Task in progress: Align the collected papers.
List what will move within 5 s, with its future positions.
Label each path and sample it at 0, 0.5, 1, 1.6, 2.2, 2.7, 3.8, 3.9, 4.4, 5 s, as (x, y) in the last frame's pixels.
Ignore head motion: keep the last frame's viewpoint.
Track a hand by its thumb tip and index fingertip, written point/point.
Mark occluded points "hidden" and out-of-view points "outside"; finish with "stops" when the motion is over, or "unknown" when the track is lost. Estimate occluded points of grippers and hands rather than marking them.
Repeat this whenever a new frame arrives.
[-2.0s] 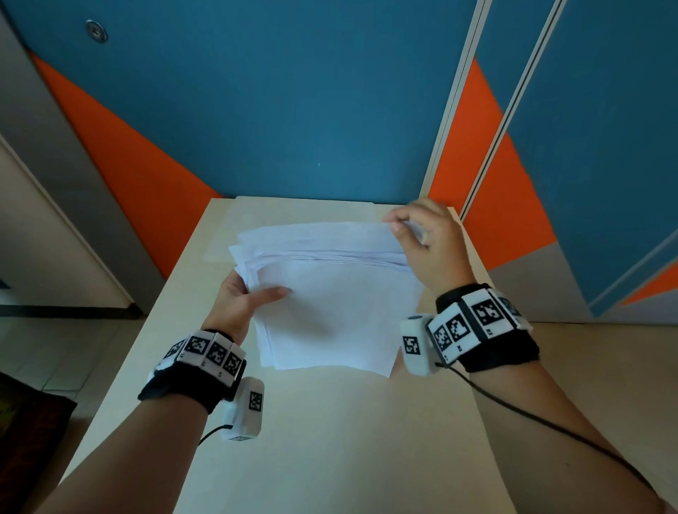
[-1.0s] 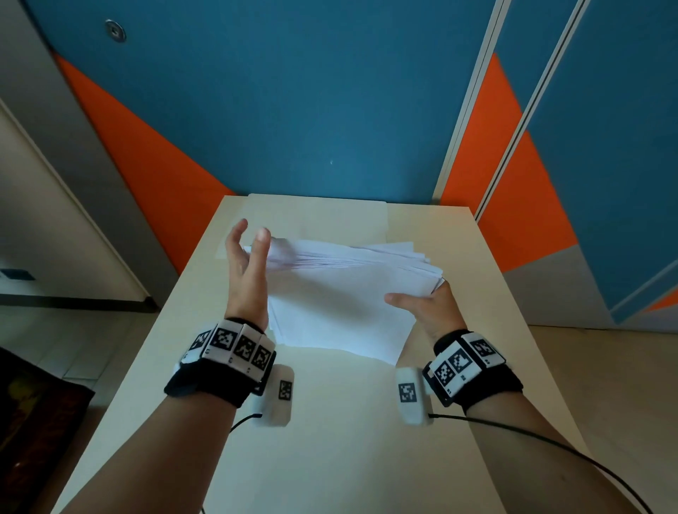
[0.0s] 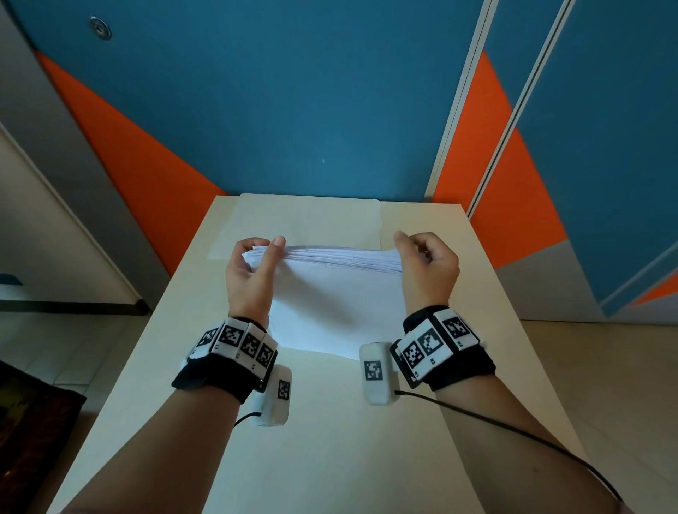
stack of white papers: (337, 300) (344, 300) (344, 290) (346, 306) (349, 305) (350, 304) (342, 325) (342, 319) (340, 322) (337, 323)
left hand: (281, 239)/(269, 246) (277, 227)/(271, 238) (307, 278)/(300, 265) (306, 299)/(305, 272) (293, 267)/(289, 245) (311, 279)/(302, 253) (281, 319)/(284, 293) (282, 311)/(284, 291) (285, 313)/(284, 299) (285, 310)/(283, 290)
right hand: (398, 232)/(403, 252) (419, 247)/(419, 242) (394, 286)/(396, 279) (389, 308)/(383, 286) (402, 271)/(406, 262) (392, 271)/(405, 253) (409, 292)/(430, 282) (410, 291)/(424, 279) (397, 312)/(406, 296) (415, 290)/(410, 284)

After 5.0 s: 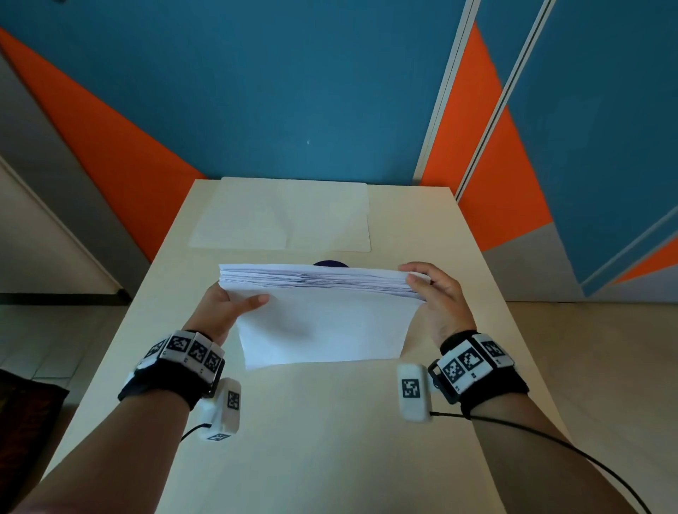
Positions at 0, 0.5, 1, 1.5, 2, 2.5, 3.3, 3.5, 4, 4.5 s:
stack of white papers: (323, 313) (319, 311) (325, 321) (324, 302) (327, 305) (327, 307) (341, 306) (332, 301) (356, 257) (345, 307)
left hand: (268, 301)/(266, 279) (266, 295)/(261, 283) (271, 297)/(267, 282) (249, 263)/(252, 263) (271, 293)/(267, 274) (249, 239)/(245, 257) (318, 246)/(294, 238) (383, 305)/(360, 276) (329, 235)/(329, 225) (303, 294)/(302, 279)
right hand: (403, 277)/(398, 271) (398, 275)/(405, 273) (391, 301)/(395, 271) (380, 297)/(385, 287) (376, 324)/(385, 310) (370, 322)/(390, 311) (379, 322)/(391, 309) (374, 320)/(387, 302) (417, 275)/(424, 264) (375, 305)/(387, 278)

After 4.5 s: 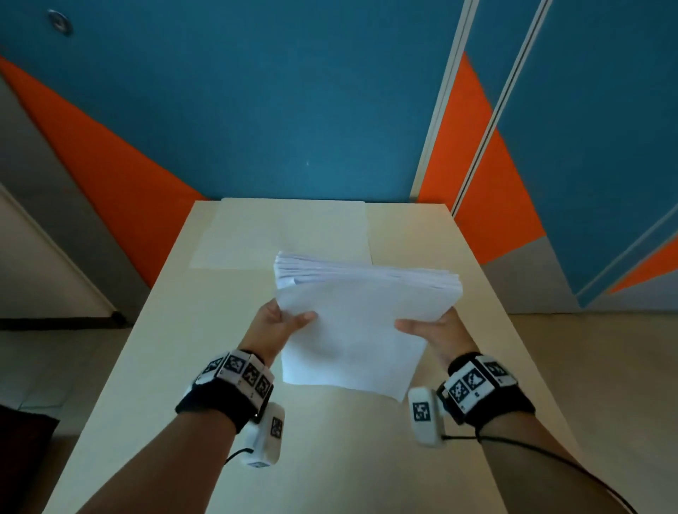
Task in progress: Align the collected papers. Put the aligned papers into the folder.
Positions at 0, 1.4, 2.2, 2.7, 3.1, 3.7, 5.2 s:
stack of white papers: (358, 325) (358, 324) (361, 305) (363, 305) (359, 306) (321, 281) (354, 229)
left hand: (315, 313)/(313, 298) (269, 249)/(298, 285) (304, 263)/(309, 253) (301, 228)/(300, 248) (324, 285)/(319, 267) (285, 273)/(285, 266) (248, 254)/(195, 261)
right hand: (390, 323)/(399, 295) (396, 318)/(403, 303) (406, 293)/(416, 267) (441, 255)/(444, 263) (398, 289)/(412, 273) (360, 313)/(360, 298) (391, 242)/(386, 243)

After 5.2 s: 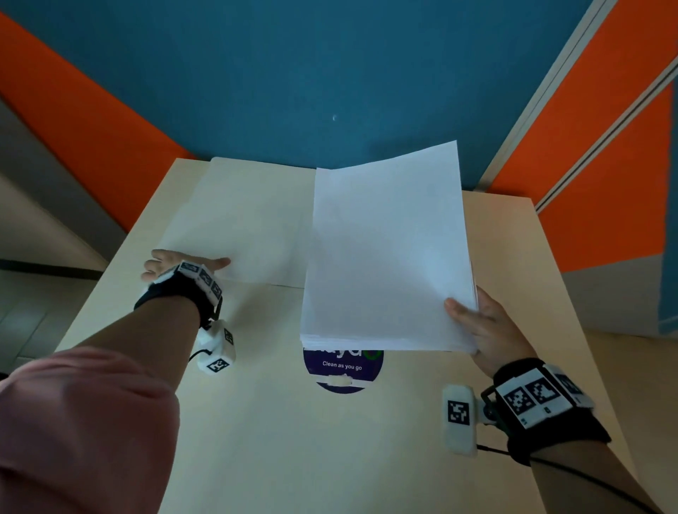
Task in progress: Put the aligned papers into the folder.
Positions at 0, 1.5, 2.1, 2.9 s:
stack of white papers: (388, 258) (411, 436) (379, 422) (376, 414)
clear plastic folder: (291, 226) (294, 408) (284, 418) (287, 414)
left hand: (227, 257)/(151, 260) (99, 473)/(106, 469) (75, 511)/(86, 498) (77, 508)/(85, 495)
right hand: (453, 307)/(437, 281) outside/(473, 477) (449, 487)/(444, 461) (448, 453)/(448, 454)

